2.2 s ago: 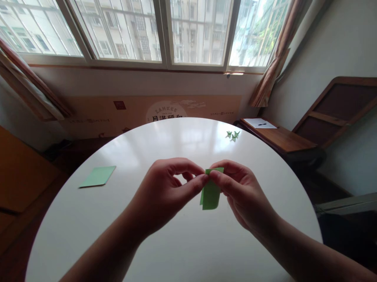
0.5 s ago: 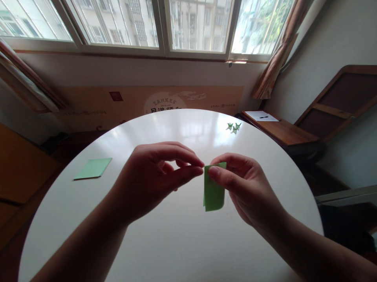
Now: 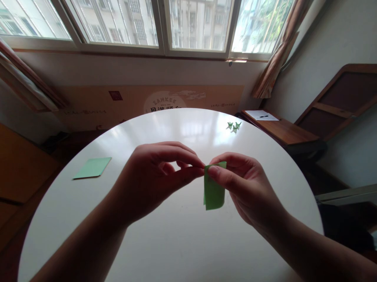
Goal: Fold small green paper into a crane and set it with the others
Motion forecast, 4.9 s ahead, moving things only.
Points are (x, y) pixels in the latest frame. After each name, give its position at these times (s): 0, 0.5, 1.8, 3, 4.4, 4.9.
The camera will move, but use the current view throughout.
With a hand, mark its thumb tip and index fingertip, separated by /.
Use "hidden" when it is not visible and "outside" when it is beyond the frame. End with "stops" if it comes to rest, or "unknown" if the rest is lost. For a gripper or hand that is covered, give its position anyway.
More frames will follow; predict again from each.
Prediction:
folded green paper: (214, 186) (213, 190) (211, 190) (213, 185) (212, 177) (194, 144)
left hand: (203, 170)/(204, 173) (199, 174)/(206, 173) (198, 176)/(205, 178) (202, 169)/(200, 177) (203, 165)/(201, 167) (182, 154)/(190, 155)
right hand: (207, 171)/(208, 172) (201, 179)/(202, 179) (200, 178)/(201, 178) (204, 169)/(208, 174) (207, 166)/(211, 176) (218, 146)/(203, 165)

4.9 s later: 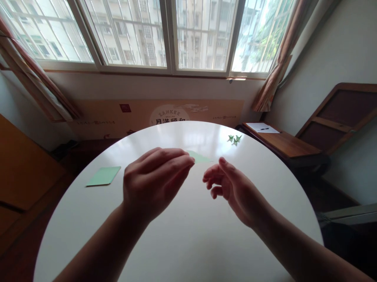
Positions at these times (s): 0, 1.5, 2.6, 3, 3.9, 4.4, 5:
folded green paper: (199, 157) (207, 183) (212, 187) (214, 189) (216, 190) (213, 194) (211, 194)
left hand: (189, 165)/(196, 167) (205, 176)/(204, 180) (210, 181)/(210, 182) (208, 181)/(209, 183) (205, 176)/(206, 178) (198, 182)/(206, 178) (200, 184)/(205, 182)
right hand: (219, 159)/(206, 175) (207, 181)/(206, 181) (210, 177)/(212, 181) (211, 178)/(211, 181) (210, 176)/(215, 185) (205, 182)/(206, 187) (203, 182)/(203, 188)

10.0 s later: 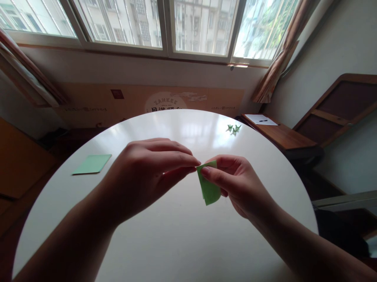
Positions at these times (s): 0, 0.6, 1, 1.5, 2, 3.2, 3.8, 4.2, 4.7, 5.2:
folded green paper: (209, 183) (209, 183) (211, 181) (210, 181) (207, 179) (197, 174) (190, 146) (208, 145) (195, 158) (196, 172)
left hand: (196, 170)/(201, 170) (195, 168)/(202, 170) (192, 163)/(195, 165) (198, 165)/(199, 173) (200, 163)/(198, 172) (194, 155)/(191, 163) (176, 131)/(176, 140) (196, 146)/(194, 154) (201, 149)/(197, 162) (209, 165)/(207, 179)
right hand: (199, 170)/(201, 177) (200, 170)/(201, 175) (202, 167)/(203, 173) (203, 167)/(202, 173) (210, 160)/(207, 169) (200, 168)/(201, 175) (192, 169)/(192, 153) (211, 148)/(211, 154) (212, 149)/(206, 148) (208, 159)/(210, 164)

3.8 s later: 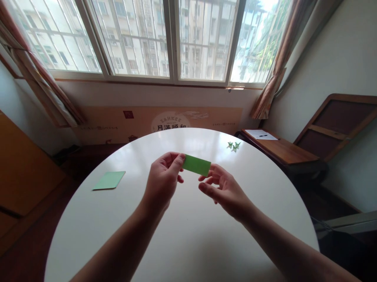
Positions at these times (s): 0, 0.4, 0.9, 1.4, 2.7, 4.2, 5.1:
folded green paper: (197, 165) (210, 164) (200, 175) (201, 187) (205, 188) (209, 189) (206, 184)
left hand: (187, 154)/(186, 161) (201, 165)/(200, 172) (206, 169)/(203, 179) (212, 181)/(210, 193) (210, 179)/(210, 181) (209, 179)/(210, 185) (205, 174)/(206, 179)
right hand: (199, 184)/(198, 170) (213, 167)/(213, 172) (213, 168)/(209, 167) (211, 176)/(213, 180) (212, 179)/(212, 179) (211, 180)/(212, 182) (212, 177)/(213, 181)

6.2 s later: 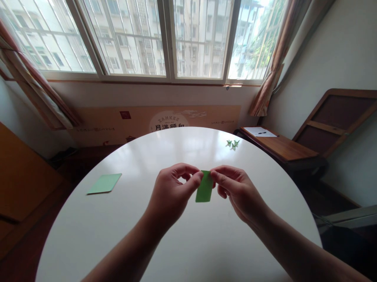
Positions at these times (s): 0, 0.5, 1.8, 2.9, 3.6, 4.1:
folded green paper: (204, 186) (204, 184) (211, 173) (199, 186) stops
left hand: (202, 174)/(203, 178) (202, 172)/(201, 176) (212, 187)/(212, 194) (205, 175)/(205, 181) stops
right hand: (210, 173)/(206, 178) (210, 172)/(208, 178) (213, 170)/(213, 175) (201, 195)/(205, 196) stops

